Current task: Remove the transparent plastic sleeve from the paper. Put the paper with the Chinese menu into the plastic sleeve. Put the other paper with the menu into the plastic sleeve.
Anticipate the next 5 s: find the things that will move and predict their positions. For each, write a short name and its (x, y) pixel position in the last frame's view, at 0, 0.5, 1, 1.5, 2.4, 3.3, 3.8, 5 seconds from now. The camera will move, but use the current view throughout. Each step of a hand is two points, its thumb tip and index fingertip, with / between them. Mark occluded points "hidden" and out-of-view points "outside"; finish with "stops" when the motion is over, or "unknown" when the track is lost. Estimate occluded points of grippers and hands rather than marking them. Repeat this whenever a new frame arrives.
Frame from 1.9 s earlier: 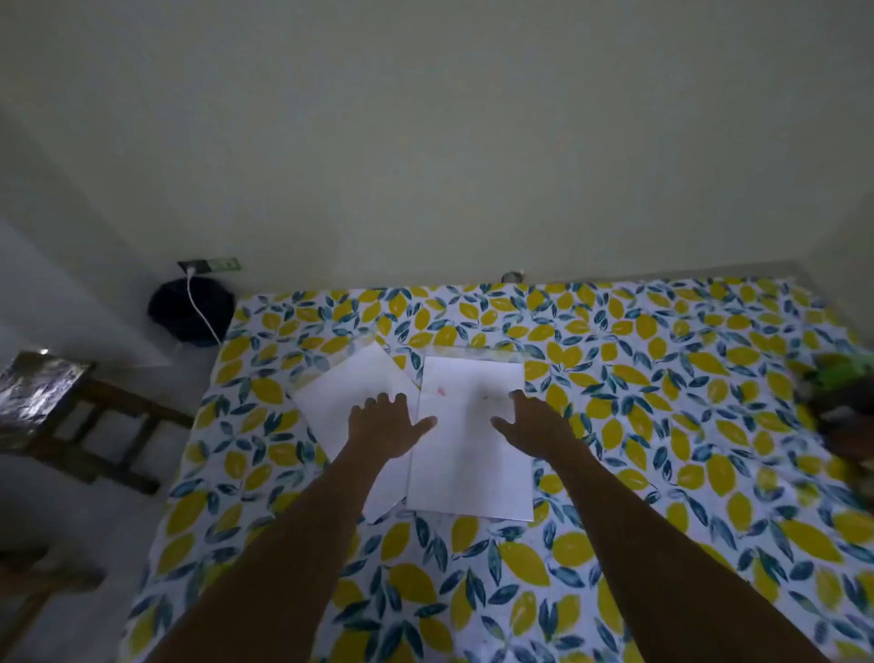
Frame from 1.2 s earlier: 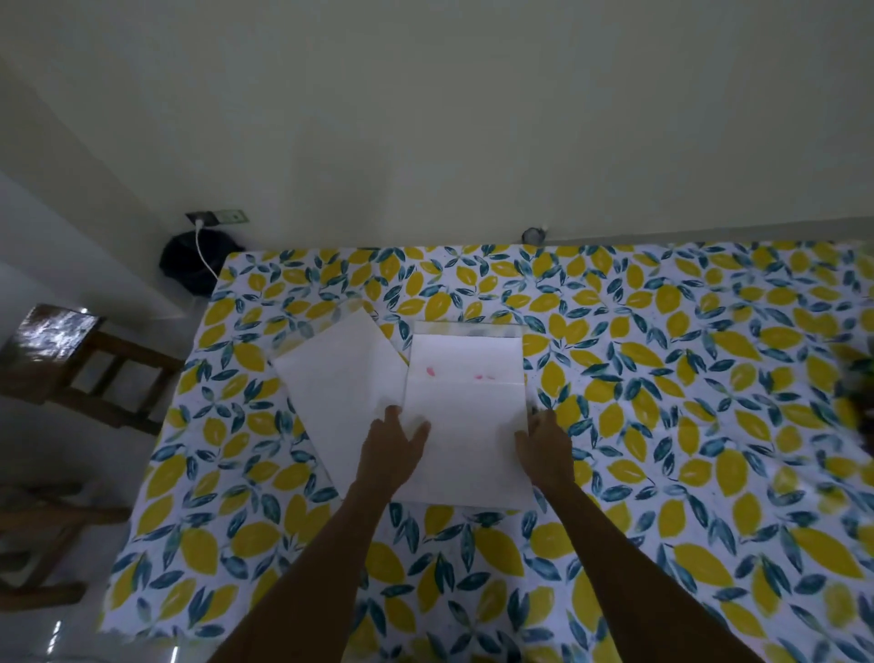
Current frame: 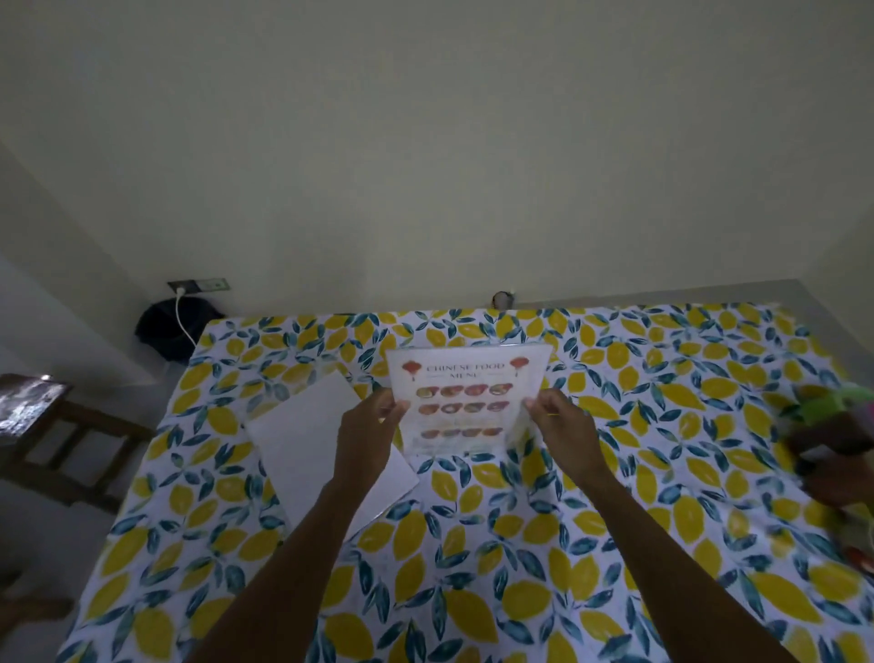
Chinese food menu in clear stand: (466, 398) (462, 376) (461, 379) stops
Thai food menu in clear stand: (321, 451) (321, 451) (321, 451) (321, 451) (321, 451) (264, 537) (259, 459) (300, 397)
left hand: (404, 401)/(399, 410) (407, 387)/(400, 395) (405, 391)/(400, 396) (348, 449)/(339, 436) (287, 500)/(282, 506) (174, 590)/(183, 556) (170, 467)/(157, 487) (235, 405)/(230, 412)
right hand: (528, 402)/(535, 415) (519, 400)/(525, 414) (519, 404)/(527, 417) (479, 457)/(493, 449) (374, 499)/(399, 489) (328, 605)/(327, 580) (326, 466)/(330, 457) (369, 435)/(370, 441)

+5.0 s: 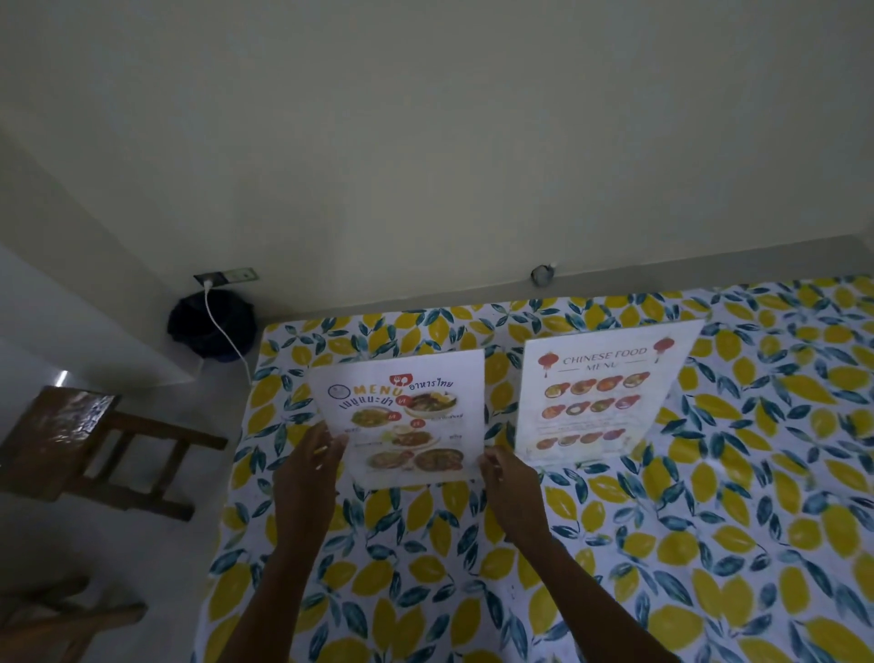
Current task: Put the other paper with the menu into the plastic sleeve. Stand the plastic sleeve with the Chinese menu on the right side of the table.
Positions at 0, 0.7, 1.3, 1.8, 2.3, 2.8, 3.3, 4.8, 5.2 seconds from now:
Chinese food menu in clear stand: (591, 398) (591, 398) (591, 398) (589, 401) (662, 444) outside outside outside outside
left hand: (343, 438)/(335, 443) (424, 522)/(389, 479) (560, 476)/(505, 434) (534, 435)/(521, 436) (591, 488)/(578, 478) (781, 476)/(781, 465) outside outside outside
right hand: (484, 457)/(482, 461) (563, 518)/(572, 479) (666, 454)/(682, 427) (661, 423)/(655, 428) (745, 476)/(744, 480) outside outside outside outside

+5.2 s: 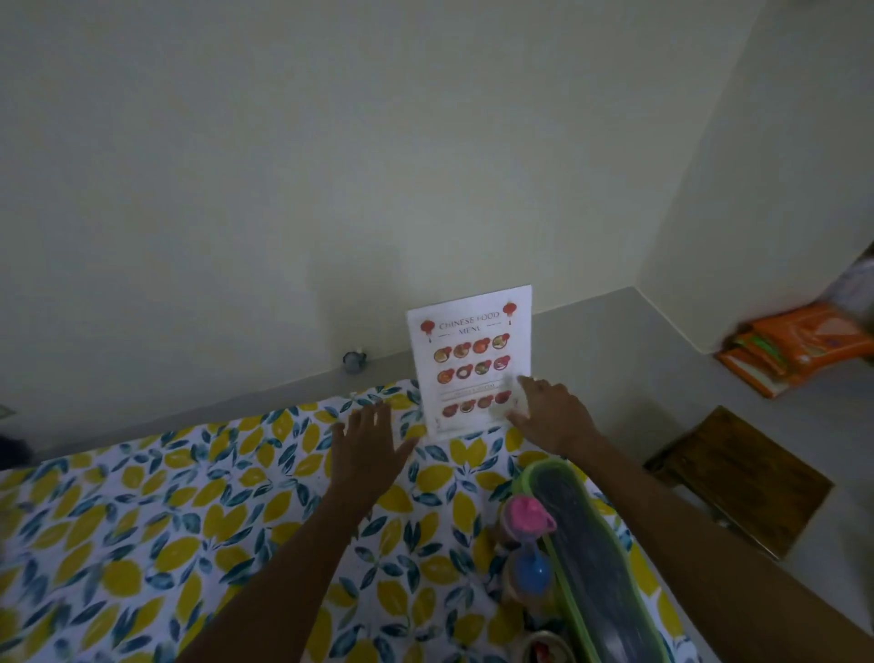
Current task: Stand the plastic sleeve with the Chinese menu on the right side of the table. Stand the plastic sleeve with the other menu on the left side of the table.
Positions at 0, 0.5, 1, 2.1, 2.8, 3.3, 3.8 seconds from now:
left hand: (415, 434)/(383, 404) (183, 627)/(150, 577) outside outside outside outside outside
right hand: (509, 411)/(524, 380) (269, 564)/(304, 491) outside outside outside outside outside

